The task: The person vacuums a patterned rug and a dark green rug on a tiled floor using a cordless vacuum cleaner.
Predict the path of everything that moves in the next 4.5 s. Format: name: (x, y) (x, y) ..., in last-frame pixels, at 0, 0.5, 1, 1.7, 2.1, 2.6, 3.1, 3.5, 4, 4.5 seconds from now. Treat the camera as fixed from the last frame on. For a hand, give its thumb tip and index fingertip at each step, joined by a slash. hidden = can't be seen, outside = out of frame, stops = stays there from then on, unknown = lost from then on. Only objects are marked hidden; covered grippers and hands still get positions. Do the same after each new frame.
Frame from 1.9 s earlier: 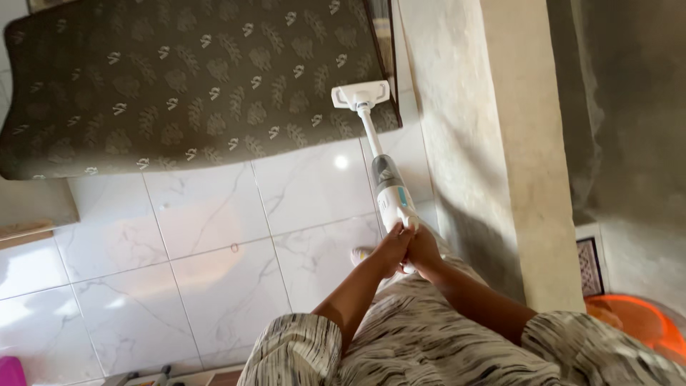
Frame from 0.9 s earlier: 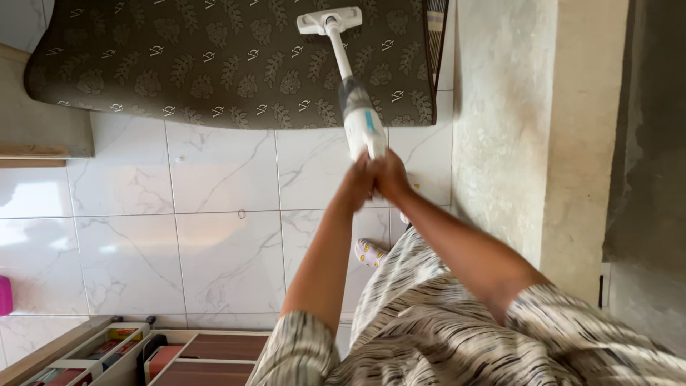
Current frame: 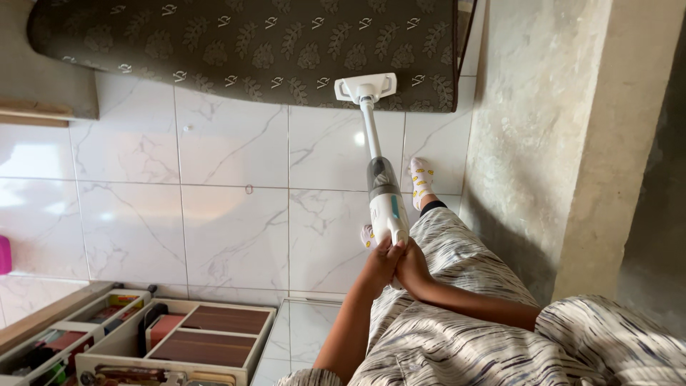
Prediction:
white cordless stick vacuum cleaner: (382, 179) (346, 181) (189, 93) (100, 42) (118, 40) (193, 29) (278, 40) (312, 36) outside (144, 10)
left hand: (403, 242)/(405, 243) (376, 260)/(374, 249) (250, 145)/(250, 138) (152, 41)/(163, 50) (166, 38)/(178, 45) (239, 14)/(249, 22) (332, 27)/(357, 43) (392, 17)/(405, 44) outside (181, 1)/(211, 6)
right hand: (393, 249)/(390, 250) (358, 259)/(360, 248) (236, 152)/(235, 143) (165, 61)/(167, 63) (174, 53)/(182, 55) (257, 38)/(260, 39) (343, 49)/(345, 52) (377, 26)/(373, 27) outside (198, 13)/(200, 14)

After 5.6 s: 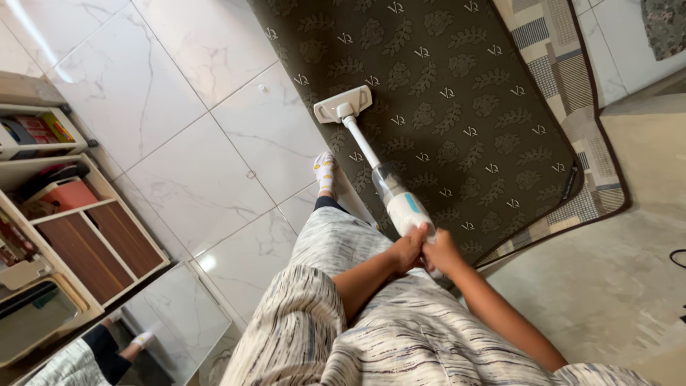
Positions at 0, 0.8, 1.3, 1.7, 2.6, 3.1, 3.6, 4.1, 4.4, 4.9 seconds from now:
white cordless stick vacuum cleaner: (388, 184) (353, 132) (349, 36) (345, 21) (333, 105) (342, 61) outside (356, 28) outside (380, 2)
left hand: (424, 225)/(433, 244) (391, 195)/(385, 198) (387, 84)/(379, 104) (385, 78)/(374, 98) (341, 181)/(337, 181) (346, 139)/(342, 139) outside (342, 90)/(344, 92) (354, 44)/(355, 48) (366, 61)/(365, 59)
right hand: (421, 242)/(420, 244) (371, 200)/(372, 206) (368, 105)/(372, 102) (357, 90)/(363, 89) (319, 176)/(320, 176) (335, 122)/(334, 127) outside (341, 91)/(340, 91) (359, 50)/(351, 52) (367, 74)/(362, 75)

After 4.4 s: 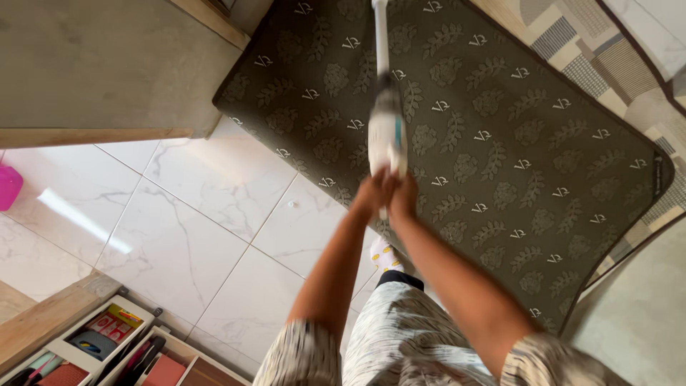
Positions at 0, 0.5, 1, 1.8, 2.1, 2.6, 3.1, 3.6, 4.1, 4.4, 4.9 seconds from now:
white cordless stick vacuum cleaner: (387, 107) (403, 116) (402, 170) (443, 55) (446, 102) (491, 268) (547, 384) outside outside outside outside
left hand: (393, 174)/(390, 167) (415, 190)/(407, 177) (409, 250)/(400, 232) (387, 263)/(379, 248) (373, 276)/(363, 262) (414, 319)/(403, 301) (470, 361)/(461, 341) (473, 365)/(465, 345) outside outside outside
right hand: (398, 173)/(389, 174) (415, 190)/(409, 191) (412, 240)/(402, 240) (447, 114)/(448, 112) (452, 173)/(454, 171) (511, 352)/(511, 346) outside outside outside outside outside

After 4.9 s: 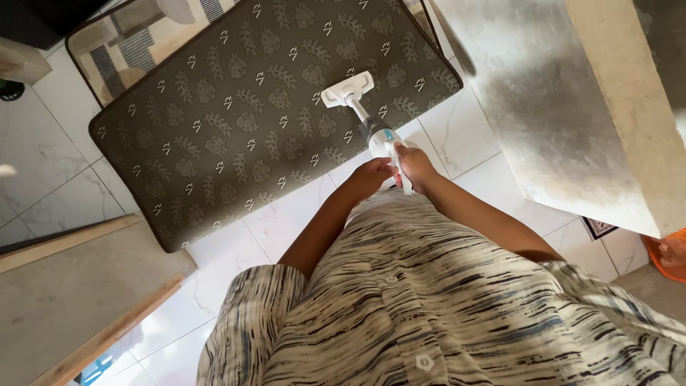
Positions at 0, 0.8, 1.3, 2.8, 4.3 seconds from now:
white cordless stick vacuum cleaner: (378, 133) (414, 145) (500, 159) (548, 114) (547, 113)
left hand: (393, 171)/(389, 162) (347, 177)/(347, 171) (325, 192)/(324, 192) (401, 205)/(391, 201) (410, 199)/(397, 196)
right hand: (397, 142)/(391, 161) (443, 161)/(444, 171) (539, 189)/(549, 185) (610, 127)/(608, 109) (586, 126)/(587, 94)

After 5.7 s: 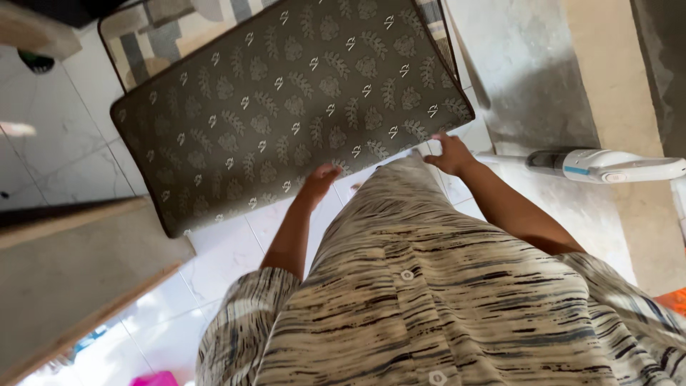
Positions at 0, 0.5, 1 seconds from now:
left hand: (339, 169)/(333, 166) (339, 159)/(334, 158) (353, 169)/(349, 170)
right hand: (425, 161)/(436, 138) (457, 142)/(470, 135) (442, 116)/(460, 109)

